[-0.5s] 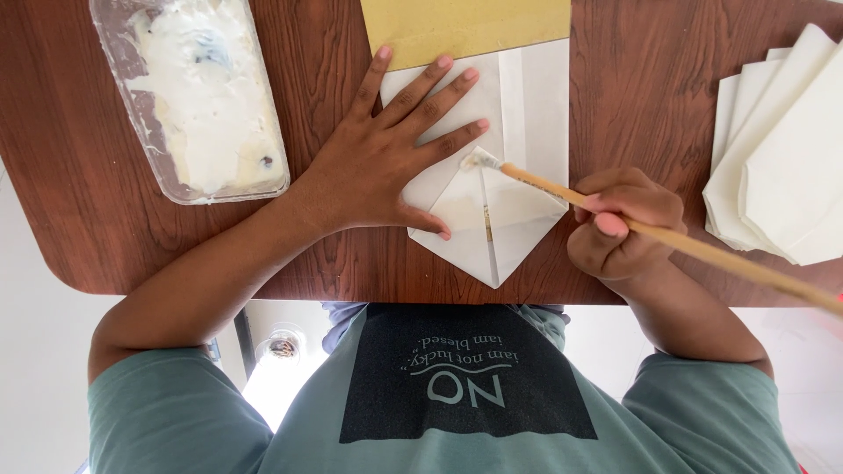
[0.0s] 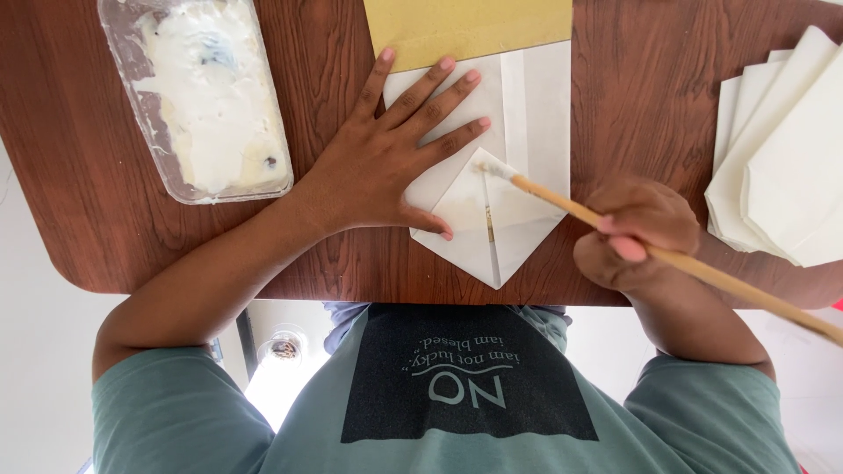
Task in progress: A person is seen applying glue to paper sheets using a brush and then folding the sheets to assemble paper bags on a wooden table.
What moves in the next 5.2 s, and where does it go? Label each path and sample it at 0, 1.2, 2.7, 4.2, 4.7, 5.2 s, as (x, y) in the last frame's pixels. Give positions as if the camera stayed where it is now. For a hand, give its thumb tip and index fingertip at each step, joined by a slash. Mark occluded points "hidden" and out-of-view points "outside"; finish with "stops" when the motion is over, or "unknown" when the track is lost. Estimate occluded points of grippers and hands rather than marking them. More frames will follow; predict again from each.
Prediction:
long wooden glue brush: (648, 248) (661, 247) (656, 271) (686, 223) (705, 272) (706, 174)
left hand: (457, 243)/(489, 119) (457, 243)/(489, 118) (468, 228)/(475, 149) (465, 230)/(472, 147) (467, 231)/(472, 147) (459, 237)/(472, 147)
right hand: (627, 242)/(608, 221) (629, 240)/(614, 212) (621, 266)/(604, 238) (663, 223)/(621, 205) (686, 281)/(654, 245) (664, 188)/(623, 179)

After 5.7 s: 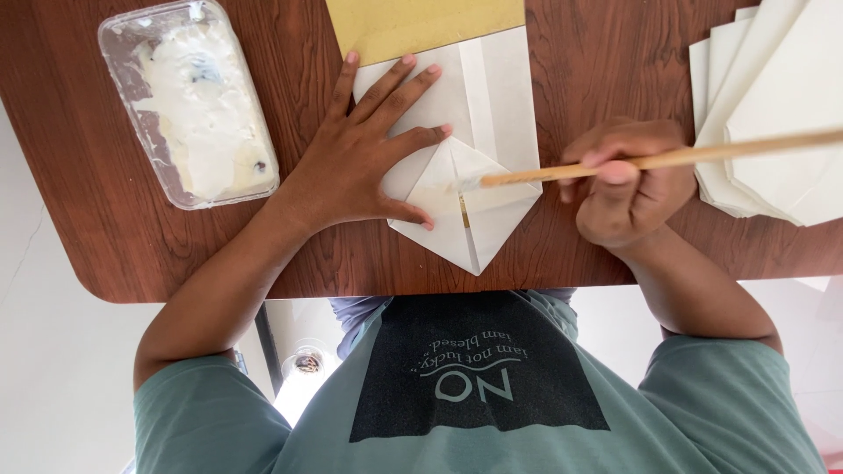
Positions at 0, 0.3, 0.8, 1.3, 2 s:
long wooden glue brush: (632, 163) (618, 177) (588, 261) (615, 258) (662, 199)
right hand: (614, 167)/(591, 152) (563, 173)/(549, 162) (555, 244)/(558, 238) (574, 260)/(559, 224) (639, 205)/(613, 188)

